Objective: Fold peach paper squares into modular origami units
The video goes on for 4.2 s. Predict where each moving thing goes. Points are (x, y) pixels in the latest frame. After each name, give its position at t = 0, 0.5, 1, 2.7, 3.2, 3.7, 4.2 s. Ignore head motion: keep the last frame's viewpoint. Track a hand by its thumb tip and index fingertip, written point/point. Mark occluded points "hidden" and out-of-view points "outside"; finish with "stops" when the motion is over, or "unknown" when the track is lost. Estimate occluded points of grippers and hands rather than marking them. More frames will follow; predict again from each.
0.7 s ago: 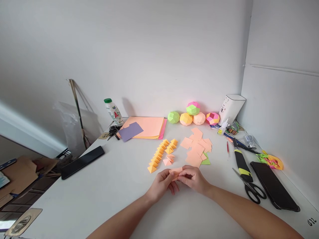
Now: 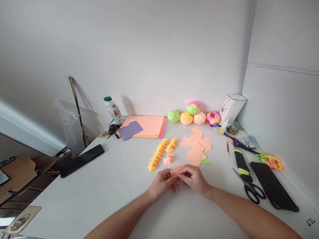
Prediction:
left hand: (179, 175)/(179, 179) (179, 175)/(178, 180) (179, 174)/(177, 180) (180, 178)/(175, 183) (176, 178)/(174, 184) (178, 178)/(174, 182) (176, 172)/(167, 173)
right hand: (179, 175)/(180, 178) (178, 174)/(180, 177) (178, 174)/(181, 177) (180, 180)/(182, 181) (184, 175)/(186, 176) (180, 178)/(184, 180) (180, 174)/(184, 177)

